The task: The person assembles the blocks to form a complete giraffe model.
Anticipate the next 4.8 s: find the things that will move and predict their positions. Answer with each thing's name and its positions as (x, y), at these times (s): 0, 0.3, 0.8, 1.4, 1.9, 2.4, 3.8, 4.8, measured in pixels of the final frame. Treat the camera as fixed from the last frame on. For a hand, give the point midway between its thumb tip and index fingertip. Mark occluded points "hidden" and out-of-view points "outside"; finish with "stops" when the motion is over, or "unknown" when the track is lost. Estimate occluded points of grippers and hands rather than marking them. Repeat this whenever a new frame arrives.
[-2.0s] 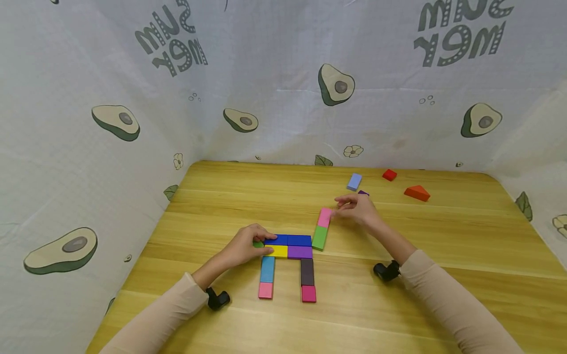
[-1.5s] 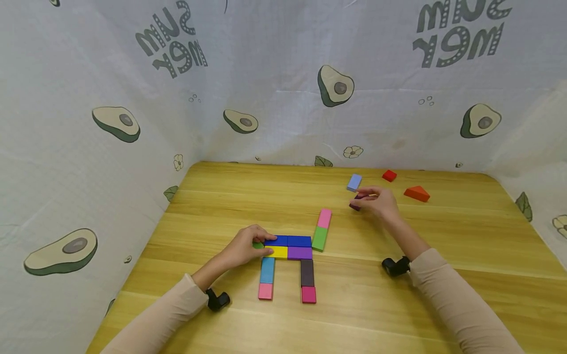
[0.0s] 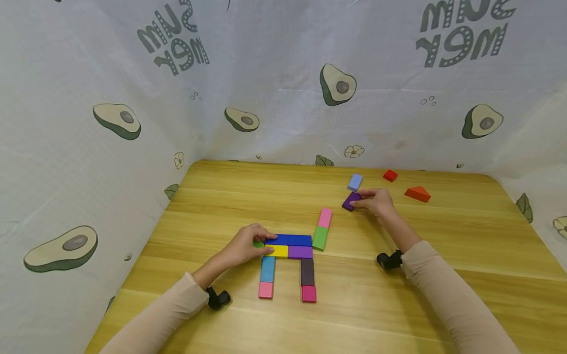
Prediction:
dark purple rectangular block: (352, 202) (348, 201) (342, 201) (333, 201) stops
right hand: (367, 198) (362, 198) (355, 198) (347, 198) (344, 198) (343, 198) (361, 178) (367, 179)

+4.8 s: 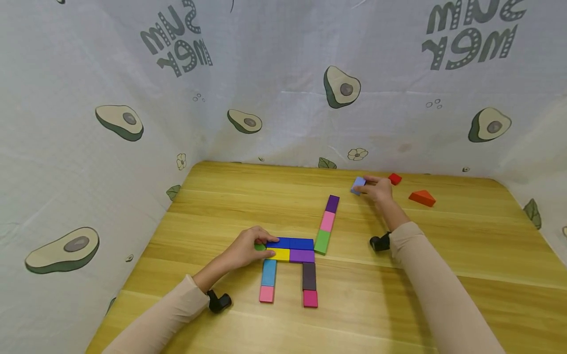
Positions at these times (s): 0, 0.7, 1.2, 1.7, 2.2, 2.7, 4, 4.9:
pale blue rectangular block: (358, 186) (354, 187) (347, 187) (341, 188) stops
right hand: (371, 182) (367, 184) (359, 186) (354, 187) (350, 187) (350, 188) (350, 187) (396, 169)

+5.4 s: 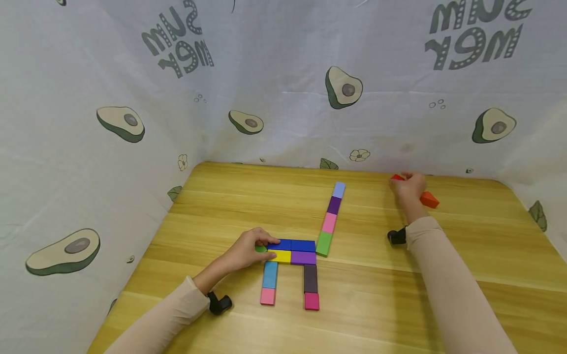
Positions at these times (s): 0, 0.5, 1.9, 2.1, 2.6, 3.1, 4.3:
small red square block: (397, 179) (397, 179) (382, 180) (377, 180) (368, 181) (357, 180) (346, 179)
right hand: (408, 176) (409, 176) (398, 180) (393, 181) (383, 180) (372, 180) (362, 179)

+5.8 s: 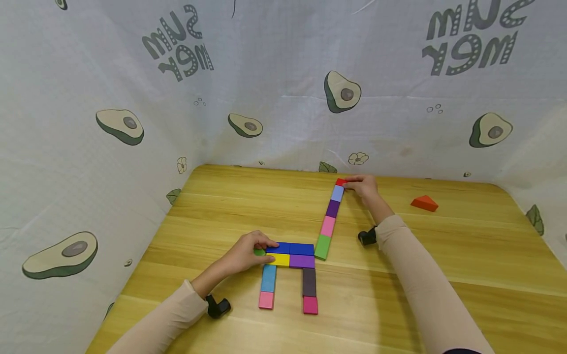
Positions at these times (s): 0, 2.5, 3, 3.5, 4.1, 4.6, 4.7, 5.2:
orange triangular block: (425, 203) (425, 203) (424, 202) (423, 201) (413, 199) (408, 198) (406, 198) (395, 196)

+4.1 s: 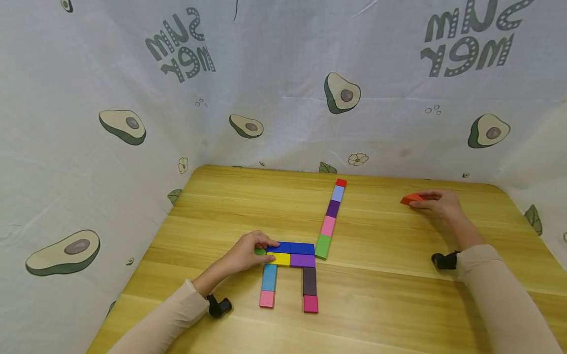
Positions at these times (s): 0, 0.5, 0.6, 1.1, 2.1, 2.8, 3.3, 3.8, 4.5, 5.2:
orange triangular block: (413, 200) (408, 198) (405, 198) (395, 196) (377, 193) (367, 190) (363, 189) (359, 188) (355, 187) (355, 186)
right hand: (424, 198) (420, 197) (419, 196) (408, 194) (391, 192) (380, 190) (376, 189) (371, 188) stops

